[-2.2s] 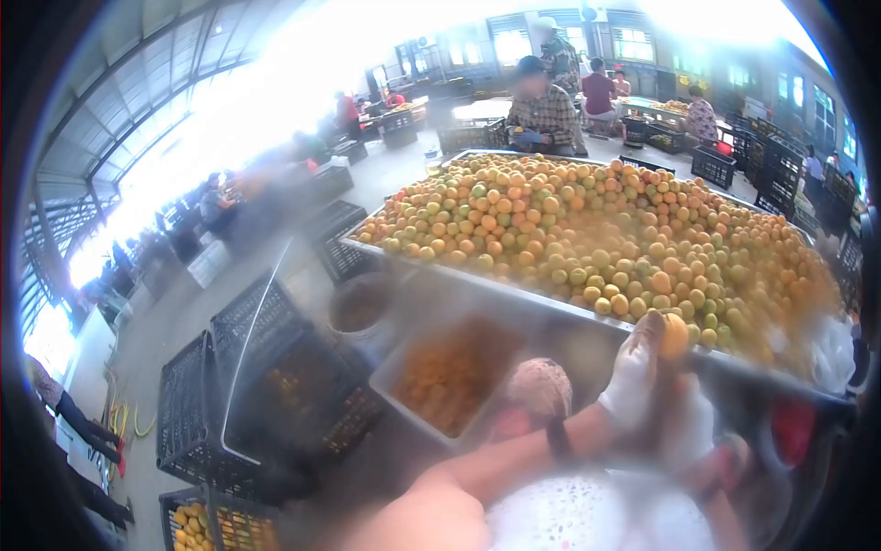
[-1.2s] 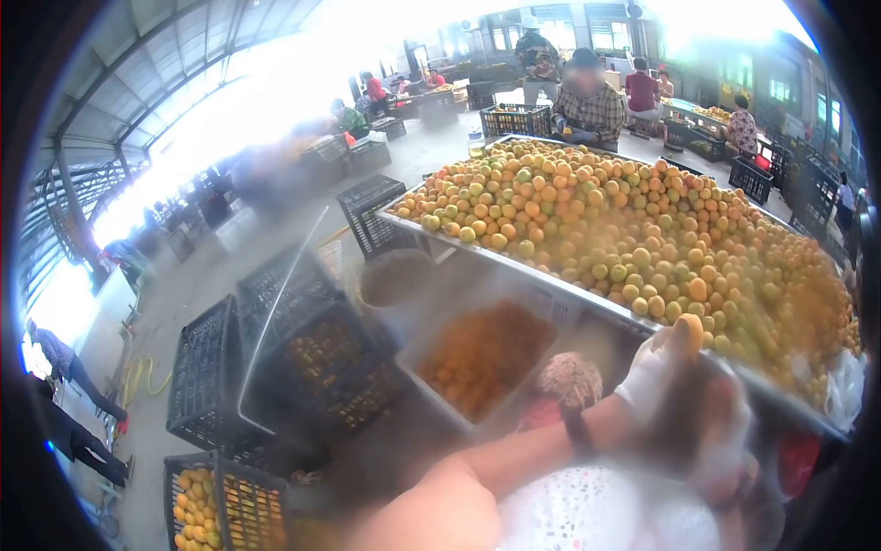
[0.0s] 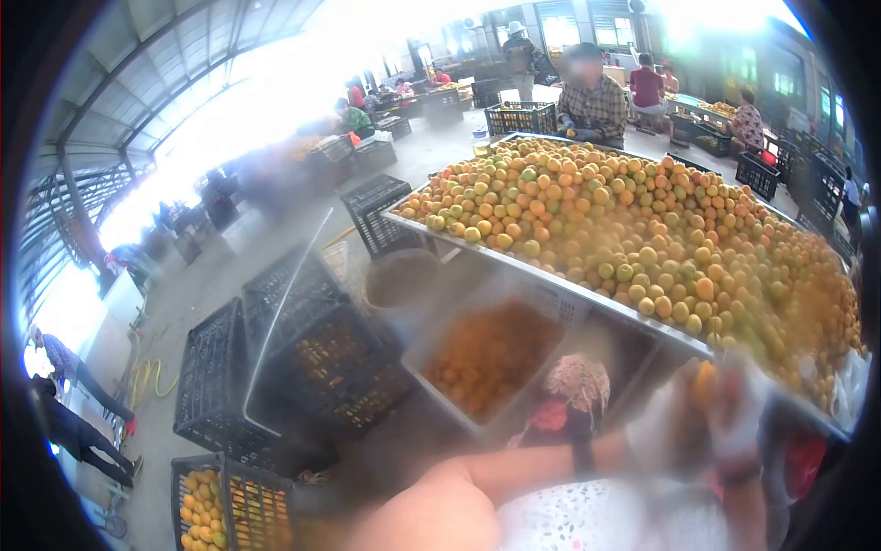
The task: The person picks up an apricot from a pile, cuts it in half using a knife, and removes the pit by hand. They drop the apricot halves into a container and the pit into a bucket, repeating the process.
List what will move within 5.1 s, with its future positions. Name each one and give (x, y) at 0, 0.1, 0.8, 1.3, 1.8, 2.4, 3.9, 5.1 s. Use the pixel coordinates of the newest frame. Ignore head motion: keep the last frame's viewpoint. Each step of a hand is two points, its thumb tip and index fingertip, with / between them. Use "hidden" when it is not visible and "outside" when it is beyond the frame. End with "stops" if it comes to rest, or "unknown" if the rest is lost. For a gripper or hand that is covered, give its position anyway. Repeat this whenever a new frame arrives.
red-handled curved knife: (759, 355) (759, 355) (755, 355) (778, 395) (780, 399) (768, 389) (720, 389) (743, 381)
orange apricot: (705, 380) (710, 378) (684, 370) (693, 379) (702, 380) (697, 388) hidden hidden
left hand: (696, 364)/(726, 385) (693, 356)/(716, 371) (680, 341)/(699, 351) (688, 347)/(700, 368) (706, 374)/(712, 359) (699, 358)/(710, 379) (700, 288)/(706, 268) (721, 333)/(728, 348)
right hand: (717, 382)/(727, 368) (712, 369)/(715, 349) (746, 361)/(747, 366) (760, 368)/(751, 369) (764, 365)/(745, 386) (758, 357)/(742, 377) (707, 399)/(710, 400) (741, 392)/(739, 386)

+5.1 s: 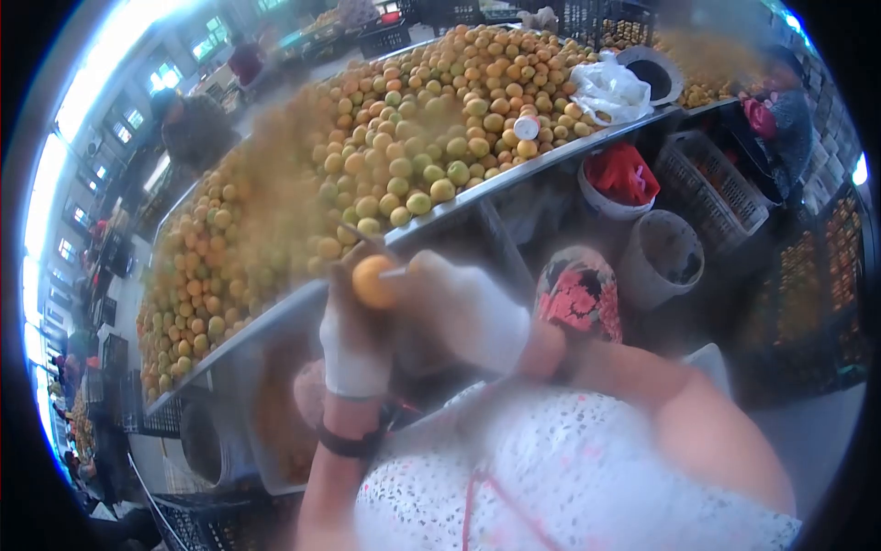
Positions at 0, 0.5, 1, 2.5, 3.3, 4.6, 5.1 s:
red-handled curved knife: (399, 273) (407, 262) (411, 267) (373, 252) (400, 256) (440, 221) (394, 250)
orange apricot: (376, 281) (381, 272) (383, 268) (343, 251) (362, 235) (430, 255) (406, 267)
left hand: (324, 265)/(367, 248) (339, 256)/(386, 251) (385, 265)/(380, 247) (320, 256)/(375, 234) (350, 250)/(377, 233) (430, 287)/(413, 234) (373, 268)/(406, 247)
right hand: (405, 290)/(406, 277) (407, 283)/(414, 271) (413, 282)/(404, 272) (400, 305)/(395, 285) (404, 283)/(407, 263) (419, 249)/(425, 241) (384, 269)/(392, 268)

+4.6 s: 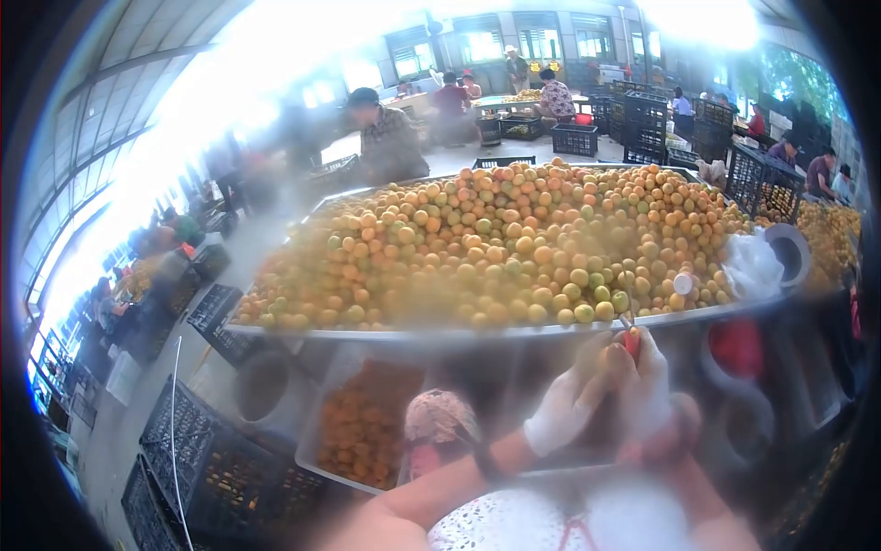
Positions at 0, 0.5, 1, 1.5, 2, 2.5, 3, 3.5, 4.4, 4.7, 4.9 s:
red-handled curved knife: (630, 336) (600, 342) (603, 342) (607, 342) (621, 336) (623, 346) (640, 342) (687, 343) (683, 357) stops
orange apricot: (615, 355) (591, 357) (580, 375) (577, 379) (596, 368) (589, 378) (592, 373) (595, 365) (601, 373) (597, 363) (542, 351)
left hand: (608, 376)/(608, 337) (574, 347)/(593, 343) (563, 355)/(583, 358) (565, 367)/(585, 362) (599, 379)/(597, 369) (580, 349)/(595, 353) (594, 360)/(602, 347) (602, 357)/(600, 332) (610, 388)/(614, 352) (603, 368)/(605, 350) (543, 342)/(542, 334)
right hand: (612, 348)/(613, 345) (588, 351)/(591, 352) (565, 373)/(573, 365) (594, 364)/(596, 353) (608, 352)/(600, 355) (611, 359)/(613, 348) (630, 355)/(638, 354) (657, 335)/(648, 333) (652, 342)/(639, 363) (659, 341)/(646, 360) (658, 336)/(644, 355)

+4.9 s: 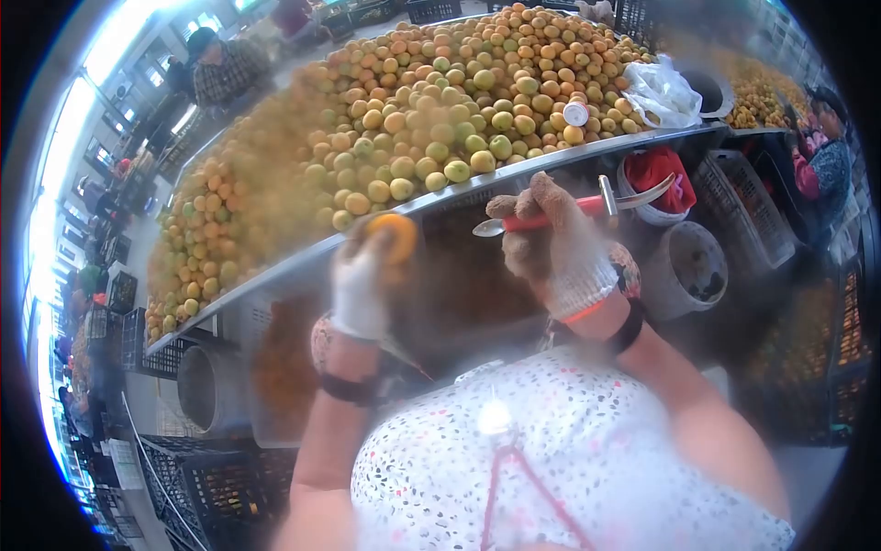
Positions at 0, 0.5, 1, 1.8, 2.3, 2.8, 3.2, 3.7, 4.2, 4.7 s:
red-handled curved knife: (593, 205) (532, 206) (516, 195) (467, 218) (498, 188) (494, 167) (484, 174) (468, 189) (492, 214) (508, 207)
yellow apricot: hidden hidden hidden hidden hidden hidden (360, 146) (430, 188) (449, 207) (448, 210)
left hand: (384, 229)/(387, 216) (239, 287)/(224, 270) (361, 194)/(356, 181) (339, 188)/(324, 171) (323, 154)/(322, 150) (324, 140)/(323, 128) (354, 147)/(359, 132) (427, 209)/(434, 170) (454, 244)/(451, 173) (459, 237)/(471, 191)
right hand: (541, 178)/(529, 209) (484, 213)/(480, 223) (494, 217)/(493, 218) (464, 247)/(462, 246) (490, 208)/(485, 204) (485, 181)/(482, 182) (478, 184)/(474, 186) (475, 199)/(462, 196) (491, 236)/(486, 215) (506, 215)/(512, 271)

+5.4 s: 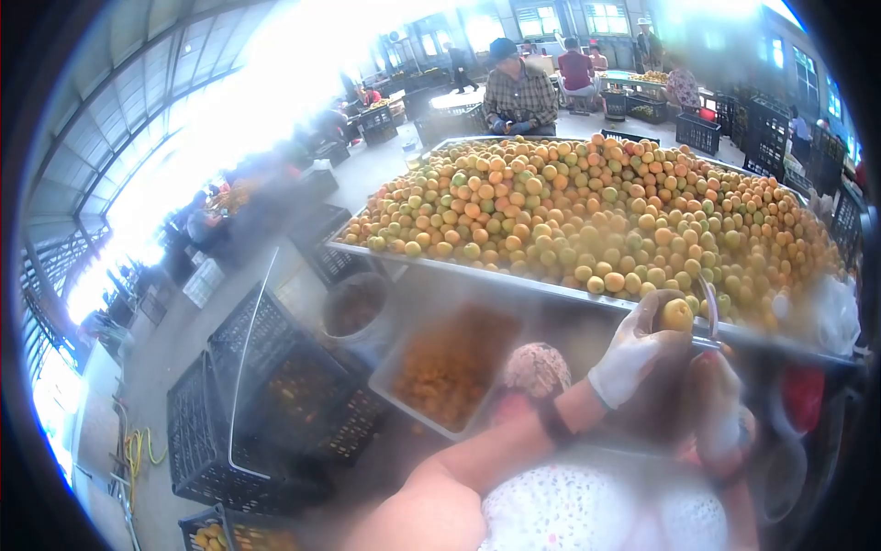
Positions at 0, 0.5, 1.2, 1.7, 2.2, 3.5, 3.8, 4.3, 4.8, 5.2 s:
red-handled curved knife: (708, 347) (699, 357) (677, 352) (683, 350) (690, 358) (695, 362) (689, 368) (685, 352) stops
yellow apricot: (676, 317) (669, 329) (639, 338) (652, 332) (657, 342) (663, 348) (664, 355) (666, 332) (671, 327) (692, 320)
left hand: (680, 335)/(682, 295) (676, 351)/(675, 302) (647, 357)/(651, 313) (656, 353)/(661, 305) (663, 366)/(666, 316) (670, 364)/(676, 329) (671, 369)/(679, 339) (666, 344)/(672, 309) (671, 332)/(672, 303) (686, 314)/(699, 300)
right hand: (705, 357)/(696, 364) (691, 370)/(683, 373) (666, 373)/(656, 375) (675, 367)/(664, 363) (679, 378)/(668, 374) (686, 375)/(673, 381) (690, 378)/(672, 368) (685, 376)/(683, 378) (684, 378)/(689, 379) (672, 380)/(680, 378)

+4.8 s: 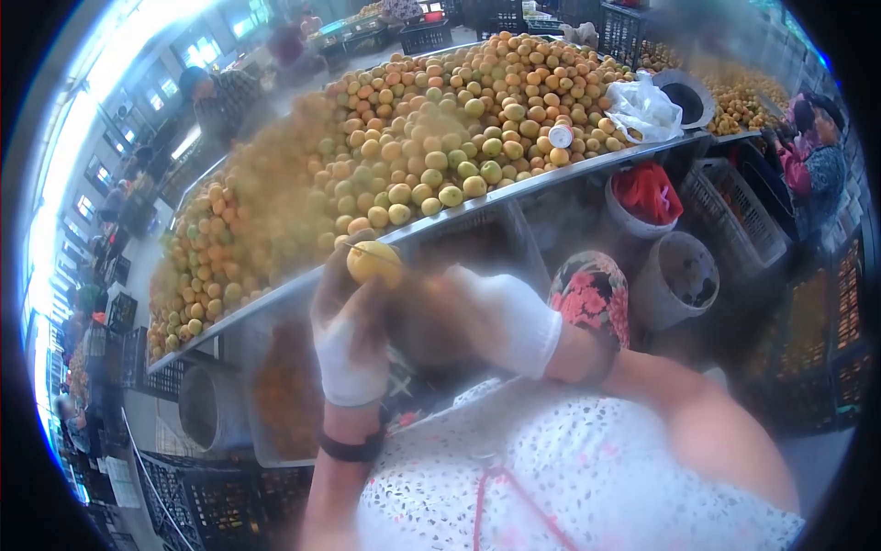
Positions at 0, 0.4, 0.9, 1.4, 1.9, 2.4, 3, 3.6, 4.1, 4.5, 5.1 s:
red-handled curved knife: (420, 278) (429, 273) (442, 259) (443, 262) (444, 266) (431, 282) (449, 253) (478, 206) (478, 196) (437, 228) (509, 191)
yellow apricot: (374, 264) (383, 245) (406, 229) (415, 221) (418, 236) (409, 252) (479, 249) (463, 269) (445, 254) (434, 269) (408, 278)
left hand: (368, 275)/(365, 235) (357, 249)/(385, 213) (382, 238)/(419, 223) (391, 227)/(444, 234) (395, 224)/(426, 232) (369, 241)/(407, 239) (492, 257)/(494, 220) (460, 267)/(471, 231) (412, 241)/(449, 260) (403, 244)/(433, 236) (378, 244)/(421, 234)
right hand: (436, 302)/(450, 295) (434, 307)/(448, 295) (440, 285)/(450, 281) (446, 281)/(454, 281) (447, 278)/(466, 276) (440, 288)/(453, 283) (542, 266)/(548, 247) (474, 248)/(479, 237) (473, 221)/(480, 222) (444, 250)/(455, 241) (478, 238)/(481, 216)

